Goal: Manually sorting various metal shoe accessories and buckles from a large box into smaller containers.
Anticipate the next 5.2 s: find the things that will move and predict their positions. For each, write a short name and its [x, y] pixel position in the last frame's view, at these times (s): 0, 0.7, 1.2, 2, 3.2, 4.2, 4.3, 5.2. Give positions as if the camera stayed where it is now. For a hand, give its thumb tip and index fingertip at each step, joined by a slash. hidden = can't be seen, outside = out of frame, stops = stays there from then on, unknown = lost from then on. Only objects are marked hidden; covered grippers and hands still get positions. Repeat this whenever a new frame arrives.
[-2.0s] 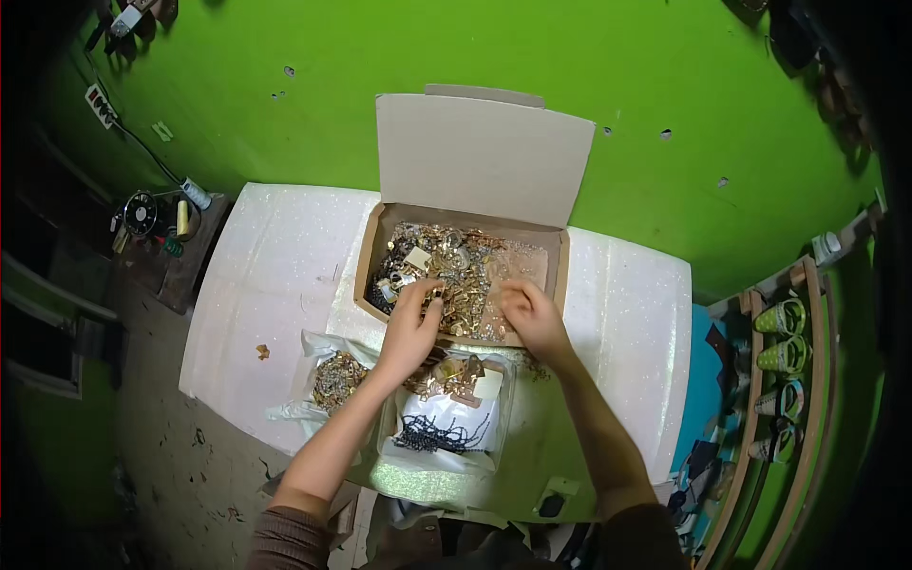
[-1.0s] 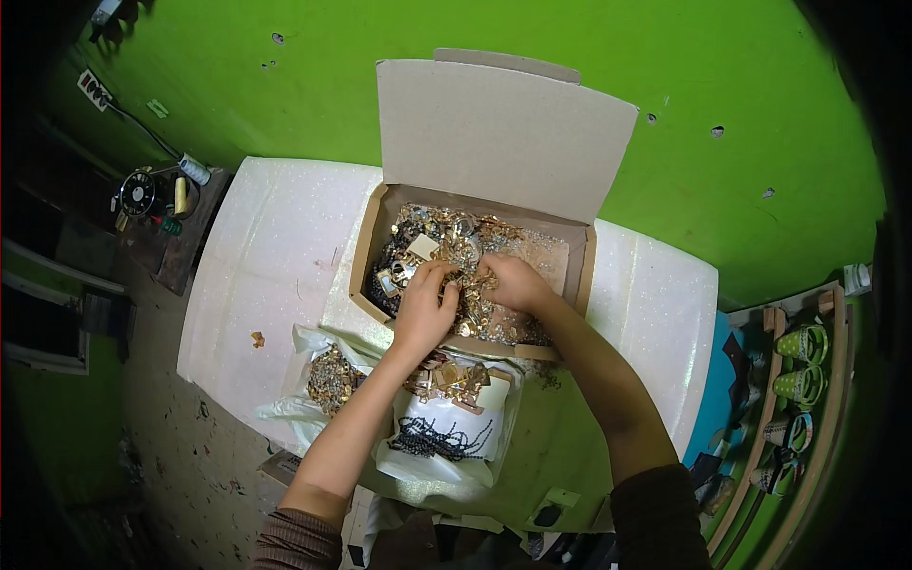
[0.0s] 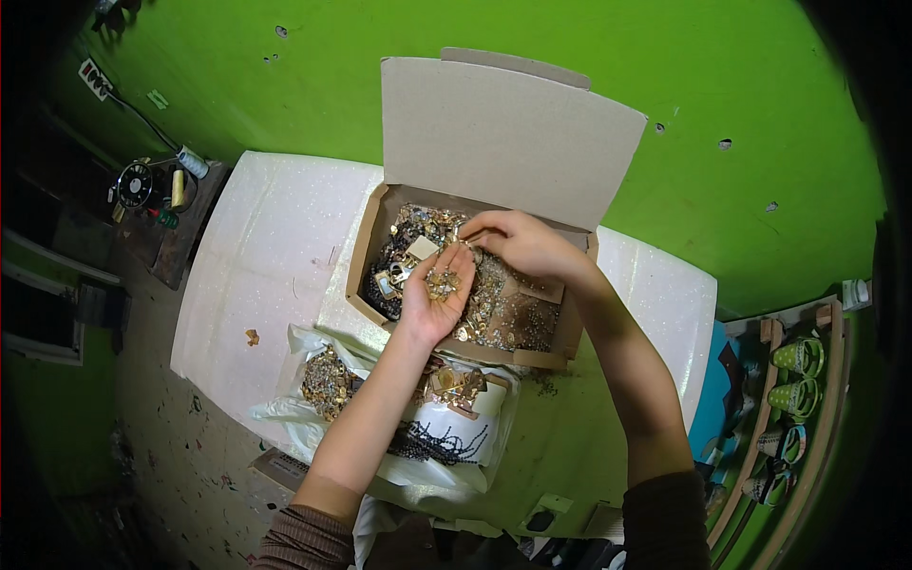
first handful of small gold and silver fittings: [442, 282] [433, 287] [436, 287] [434, 289] [435, 283] [443, 328] [418, 351] [311, 397]
gold chain-link ornament: hidden hidden hidden hidden hidden [440, 293] [430, 324] [313, 404]
left hand: [433, 254]/[455, 245] [424, 261]/[445, 250] [426, 261]/[449, 250] [426, 262]/[447, 251] [423, 258]/[444, 246] [427, 304]/[450, 294] [407, 323]/[429, 314] [307, 369]/[319, 366]
right hand: [480, 239]/[465, 234] [512, 253]/[508, 234] [498, 284]/[500, 240] [496, 287]/[496, 270] [505, 272]/[512, 258] [463, 313]/[464, 308] [437, 334]/[437, 328] [326, 419]/[325, 414]

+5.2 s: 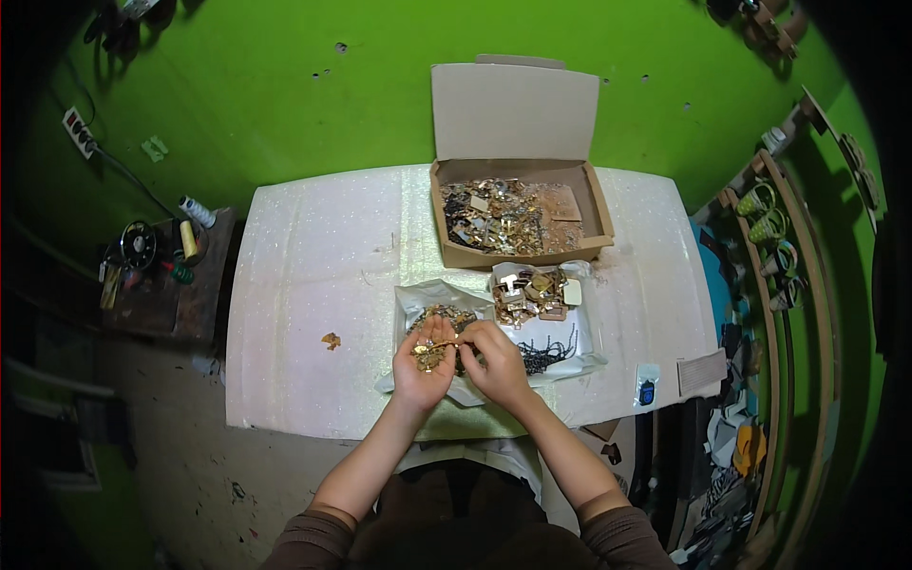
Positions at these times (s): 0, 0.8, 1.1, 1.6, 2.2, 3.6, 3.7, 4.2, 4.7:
first handful of small gold and silver fittings: [428, 355] [514, 353] [518, 348] [515, 348] [468, 364] [420, 346] stops
gold chain-link ornament: [446, 343] hidden hidden hidden [539, 328] stops
left hand: [416, 330]/[430, 319] [505, 328]/[516, 320] [507, 328]/[518, 319] [501, 327]/[512, 314] [455, 340]/[474, 323] [406, 324]/[425, 306] stops
right hand: [467, 347]/[467, 339] [587, 302]/[587, 295] [573, 307]/[574, 302] [573, 309]/[572, 297] [492, 379]/[486, 364] [444, 349]/[448, 333] [443, 350]/[447, 337] [474, 326]/[478, 317] [446, 353]/[449, 346]

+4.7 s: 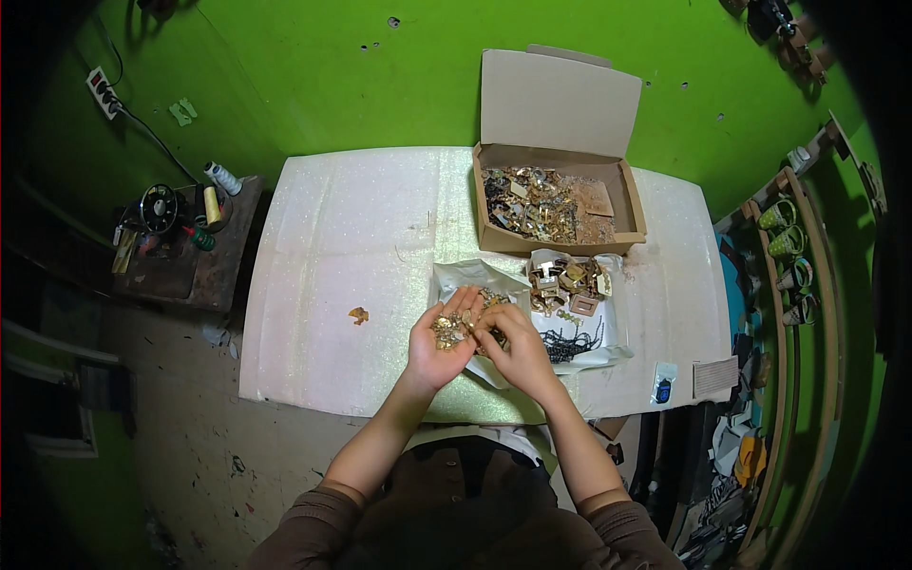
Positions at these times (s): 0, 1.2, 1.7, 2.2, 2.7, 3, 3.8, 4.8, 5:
first handful of small gold and silver fittings: [452, 329] [449, 329] [445, 328] [443, 329] [446, 333] [450, 336] [446, 328] [452, 315] [459, 307]
left hand: [442, 305]/[463, 287] [443, 307]/[467, 288] [440, 303]/[465, 285] [440, 306]/[462, 287] [445, 306]/[468, 295] [450, 309]/[470, 304] [439, 304]/[465, 287] [442, 292]/[466, 293] [445, 286]/[466, 286]
right hand: [483, 334]/[487, 327] [484, 315]/[484, 303] [476, 331]/[478, 321] [505, 298]/[506, 294] [466, 317]/[466, 308] [461, 322]/[464, 314] [469, 332]/[470, 325] [494, 312]/[485, 307] [506, 309]/[495, 301]

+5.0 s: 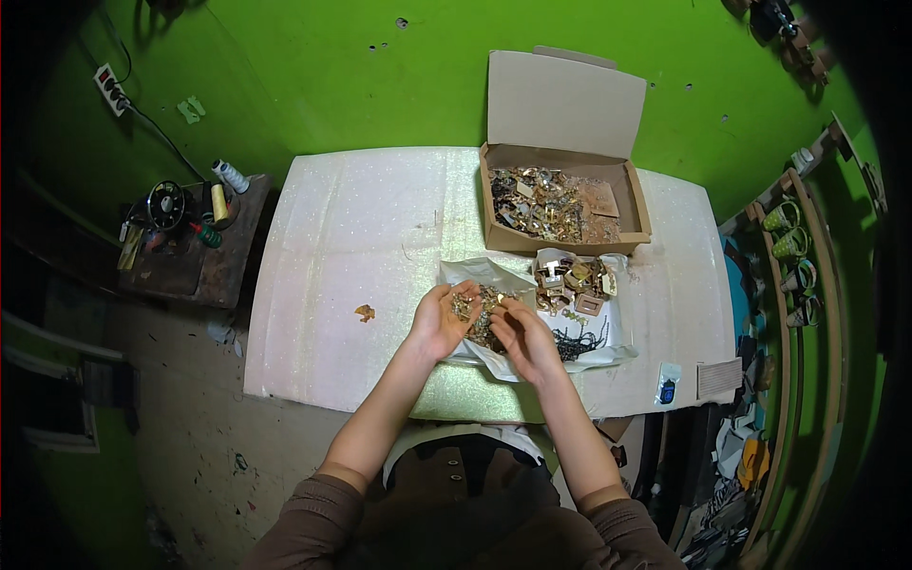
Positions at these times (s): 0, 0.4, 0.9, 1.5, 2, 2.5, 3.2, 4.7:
first handful of small gold and silver fittings: [466, 305] [483, 310] [482, 313] hidden hidden hidden hidden hidden
left hand: [452, 285]/[473, 285] [477, 291]/[491, 283] [462, 279]/[476, 270] [474, 292]/[479, 275] [527, 278]/[531, 264] [567, 215]/[570, 208] [576, 213]/[576, 206] [551, 182]/[570, 177]
right hand: [512, 308]/[502, 300] [494, 295]/[481, 290] [507, 290]/[496, 288] [510, 332]/[507, 313] [565, 334]/[561, 317] [624, 185]/[612, 179] [593, 202]/[582, 193] [590, 191]/[587, 194]

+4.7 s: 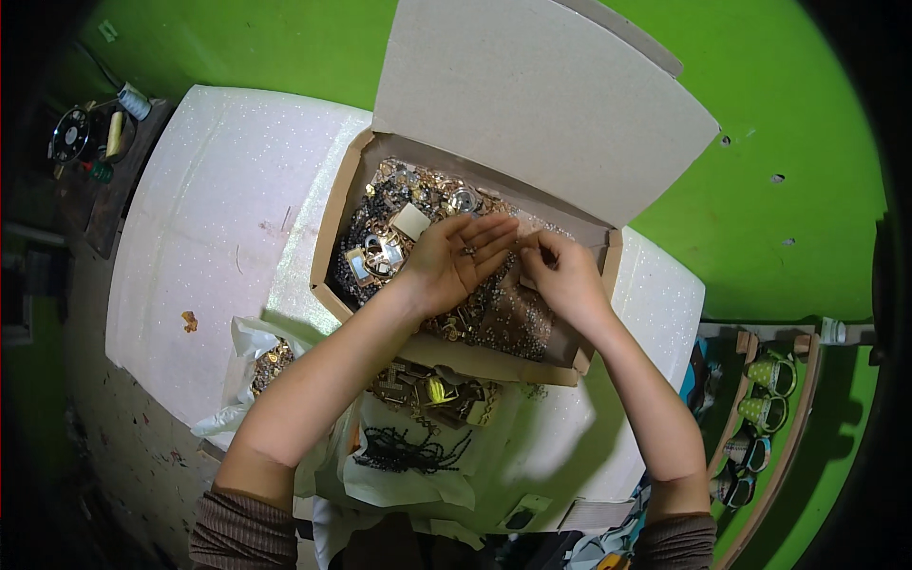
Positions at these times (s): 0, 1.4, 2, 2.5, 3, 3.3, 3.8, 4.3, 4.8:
second handful of small silver and gold fittings: [467, 252] [466, 273] [465, 279] [465, 276] [462, 276] [465, 282] [466, 267] stops
left hand: [470, 215]/[508, 218] [474, 241]/[510, 247] [476, 247]/[511, 256] [476, 245]/[511, 253] [471, 244]/[506, 252] [475, 249]/[507, 261] [469, 238]/[503, 247] stops
right hand: [529, 256]/[524, 254] [506, 341]/[553, 311] [522, 332]/[549, 309] [516, 315]/[529, 295] [516, 317]/[524, 310] [517, 300]/[524, 296] [529, 289]/[524, 282] [516, 306]/[520, 296] [502, 267]/[500, 259]

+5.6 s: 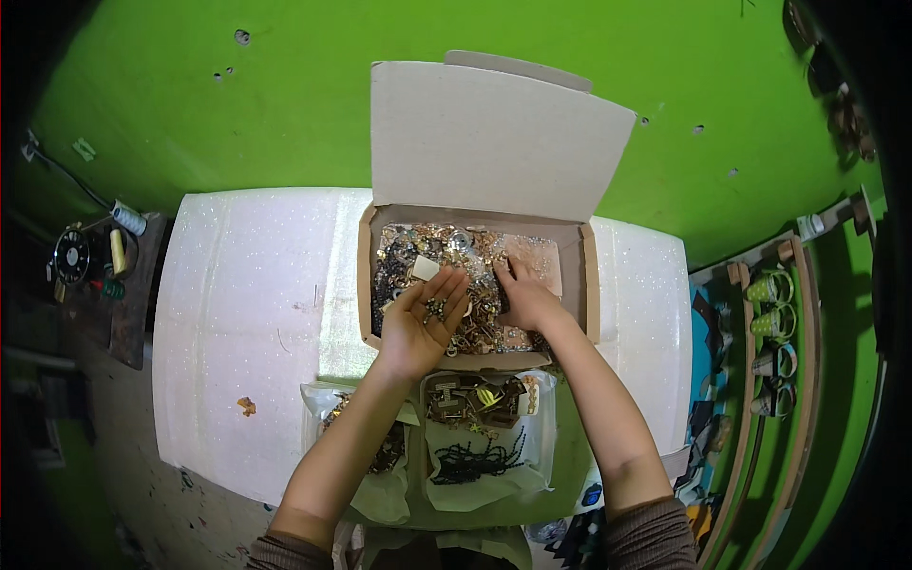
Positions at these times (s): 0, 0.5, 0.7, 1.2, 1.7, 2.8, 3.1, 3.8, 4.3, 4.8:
left hand: [420, 282]/[450, 269] [421, 281]/[444, 264] [427, 279]/[450, 261] [423, 280]/[443, 262] [422, 282]/[440, 264] [431, 274]/[451, 256] [430, 276]/[450, 260] [431, 279]/[451, 263] [438, 275]/[458, 268] [437, 293]/[457, 275]
right hand: [503, 320]/[497, 264] [501, 313]/[498, 277] [501, 310]/[499, 274] [497, 307]/[496, 272] [501, 283]/[499, 266] [499, 308]/[490, 260] [498, 304]/[493, 275] [512, 264]/[509, 254] [458, 298]/[448, 293] [511, 301]/[494, 289]

